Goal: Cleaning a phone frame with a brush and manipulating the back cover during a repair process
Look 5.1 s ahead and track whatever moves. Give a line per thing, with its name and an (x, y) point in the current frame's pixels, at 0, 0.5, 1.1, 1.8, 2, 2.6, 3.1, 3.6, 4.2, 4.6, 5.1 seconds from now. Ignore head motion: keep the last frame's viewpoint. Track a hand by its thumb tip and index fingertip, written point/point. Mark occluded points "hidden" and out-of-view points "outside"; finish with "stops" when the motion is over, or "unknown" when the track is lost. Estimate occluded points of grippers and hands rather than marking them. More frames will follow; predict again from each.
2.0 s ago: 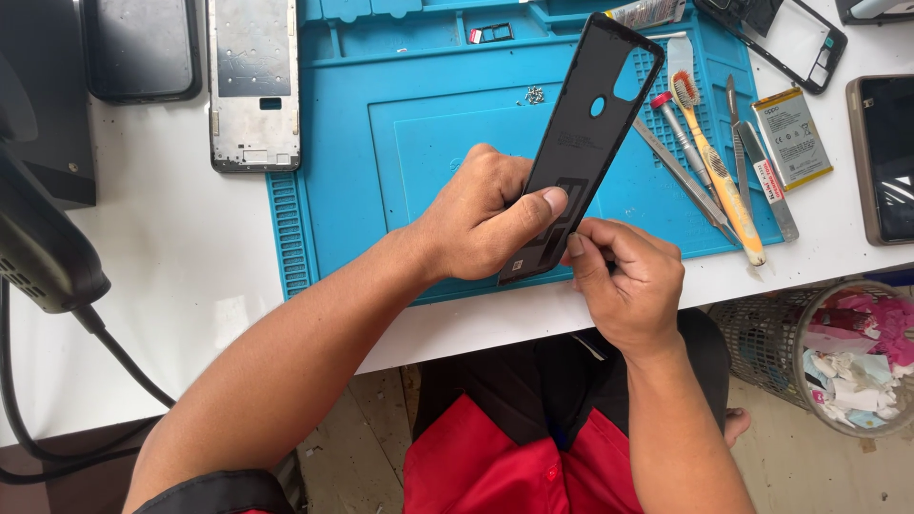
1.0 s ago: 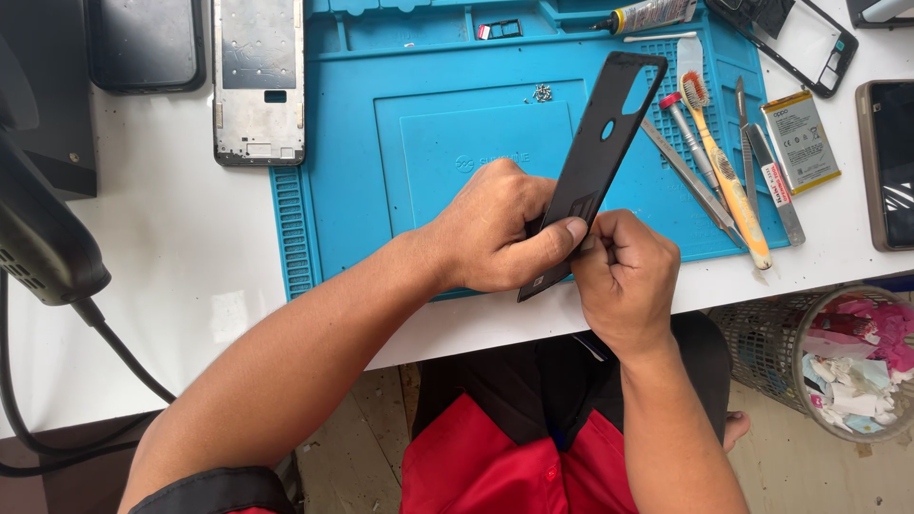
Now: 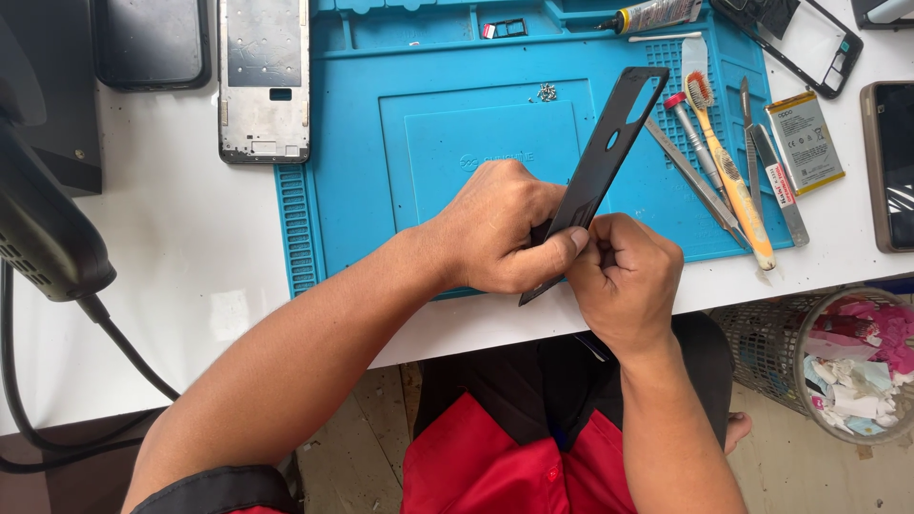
black phone back cover: (596, 174) (596, 163) (597, 180) (598, 157) (602, 161) (606, 174) (604, 166) (613, 187) (613, 152) (622, 168) (605, 185)
left hand: (577, 232)/(538, 244) (574, 210)/(540, 240) (578, 239)/(536, 243) (576, 209)/(538, 240) (582, 216)/(541, 241) (580, 231)/(547, 248) (582, 223)/(544, 245) (587, 250)/(548, 256) (588, 220)/(556, 246) (590, 232)/(552, 248) (590, 253)/(548, 256)
right hand: (591, 226)/(590, 253) (603, 240)/(581, 262) (588, 229)/(590, 251) (619, 234)/(593, 253) (604, 233)/(593, 252) (598, 238)/(597, 262) (601, 239)/(592, 264) (590, 227)/(598, 262) (602, 225)/(599, 226) (598, 229)/(598, 236) (599, 237)/(599, 260)

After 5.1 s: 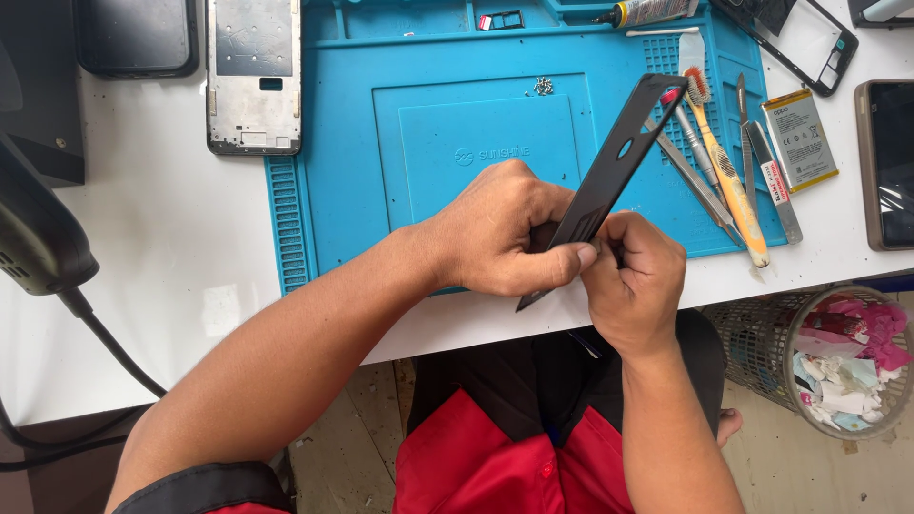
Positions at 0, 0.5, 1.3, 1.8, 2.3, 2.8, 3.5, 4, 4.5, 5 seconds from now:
black phone back cover: (604, 181) (603, 175) (597, 173) (599, 169) (598, 173) (593, 165) (592, 176) (593, 152) stops
left hand: (589, 250)/(546, 253) (587, 239)/(542, 249) (587, 231)/(543, 244) (587, 227)/(542, 244) (586, 236)/(538, 241) (582, 213)/(545, 240) (583, 238)/(543, 242) (578, 205)/(541, 231) (577, 193)/(537, 233) (572, 184)/(536, 227)
right hand: (597, 234)/(596, 257) (602, 234)/(591, 254) (607, 227)/(591, 249) (590, 233)/(587, 250) (594, 229)/(589, 251) (602, 242)/(583, 250) (594, 232)/(588, 247) (606, 227)/(584, 241) (628, 233)/(602, 229) (609, 234)/(593, 226)

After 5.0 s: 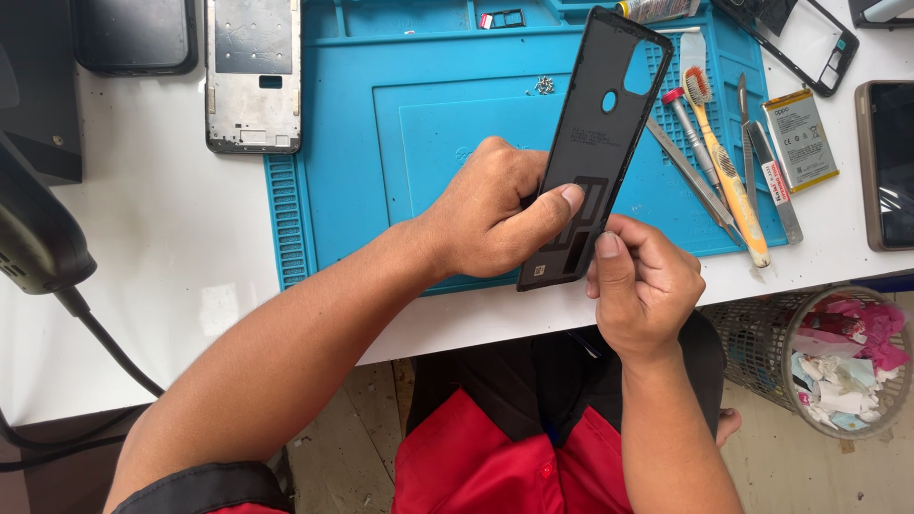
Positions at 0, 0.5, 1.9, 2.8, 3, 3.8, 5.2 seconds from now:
black phone back cover: (594, 148) (593, 169) (603, 180) (606, 163) (605, 155) (610, 169) (593, 159)
left hand: (574, 183)/(538, 226) (581, 206)/(540, 233) (581, 228)/(539, 235) (576, 194)/(534, 233) (574, 183)/(535, 229) (578, 209)/(543, 234) (568, 183)/(524, 227)
right hand: (610, 233)/(594, 225) (602, 230)/(587, 240) (589, 222)/(585, 246) (634, 239)/(607, 255) (612, 240)/(606, 247) (604, 219)/(601, 226) (636, 226)/(614, 226)

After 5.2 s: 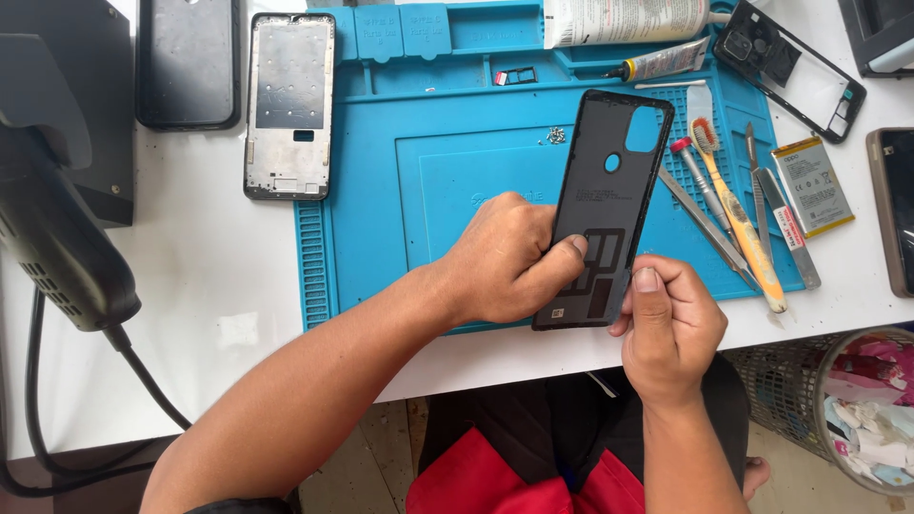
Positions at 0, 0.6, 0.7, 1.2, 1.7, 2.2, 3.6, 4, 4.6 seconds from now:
black phone back cover: (603, 208) (610, 218) (612, 227) (609, 241) (601, 244) (607, 225) (591, 231) (597, 208) (604, 211)
left hand: (578, 233)/(536, 273) (580, 256)/(541, 272) (584, 268)/(549, 283) (596, 287)/(551, 287) (596, 282)/(550, 293) (599, 262)/(556, 287) (614, 273)/(568, 284) (588, 232)/(556, 271) (583, 237)/(545, 272)
right hand: (648, 271)/(626, 270) (626, 272)/(618, 267) (620, 273)/(611, 273) (620, 281)/(617, 294) (604, 281)/(604, 299) (613, 275)/(599, 287) (590, 262)/(599, 277) (642, 262)/(615, 276) (635, 266)/(625, 266)

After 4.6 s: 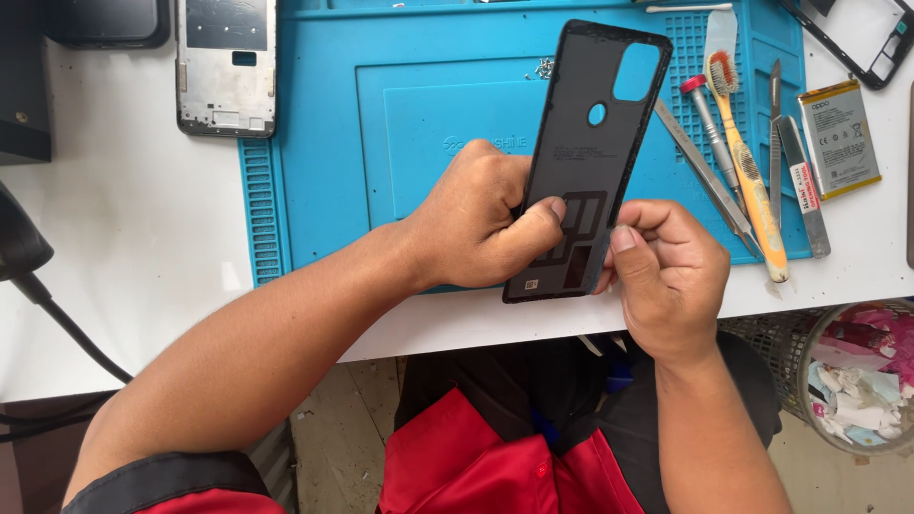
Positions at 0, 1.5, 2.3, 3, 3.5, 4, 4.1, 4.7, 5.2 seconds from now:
black phone back cover: (587, 163) (596, 183) (591, 188) (591, 167) (594, 193) (571, 200) (574, 200) (563, 210) (571, 209)
left hand: (557, 194)/(513, 233) (571, 220)/(530, 243) (570, 230)/(540, 253) (555, 190)/(526, 232) (571, 223)/(525, 246) (568, 227)/(528, 252) (577, 226)/(538, 256) (579, 247)/(544, 268) (573, 249)/(526, 261)
right hand: (619, 228)/(609, 227) (594, 221)/(594, 230) (596, 231)/(591, 247) (618, 234)/(591, 249) (612, 227)/(600, 242) (621, 240)/(599, 255) (623, 239)/(602, 255) (611, 238)/(600, 246) (607, 239)/(599, 250)

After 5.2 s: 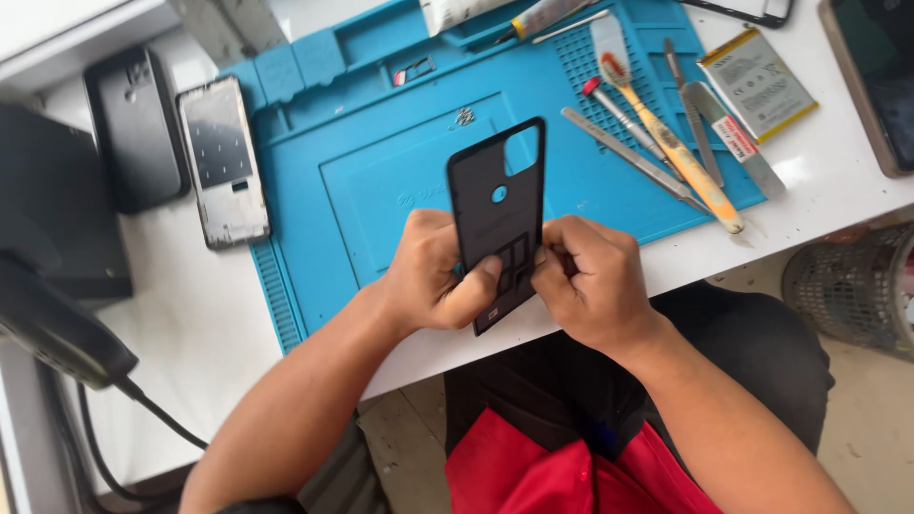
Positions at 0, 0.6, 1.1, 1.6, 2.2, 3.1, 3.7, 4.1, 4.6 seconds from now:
black phone back cover: (498, 224) (508, 216) (494, 199) (498, 209) (499, 215) (497, 209) (495, 223) (484, 215) (480, 214)
left hand: (499, 259)/(468, 278) (483, 264)/(454, 271) (475, 227)/(452, 261) (471, 232)/(453, 263) (476, 242)/(452, 269) (480, 235)/(453, 272) (481, 250)/(447, 275) (466, 229)/(454, 255) (455, 233)/(486, 197)

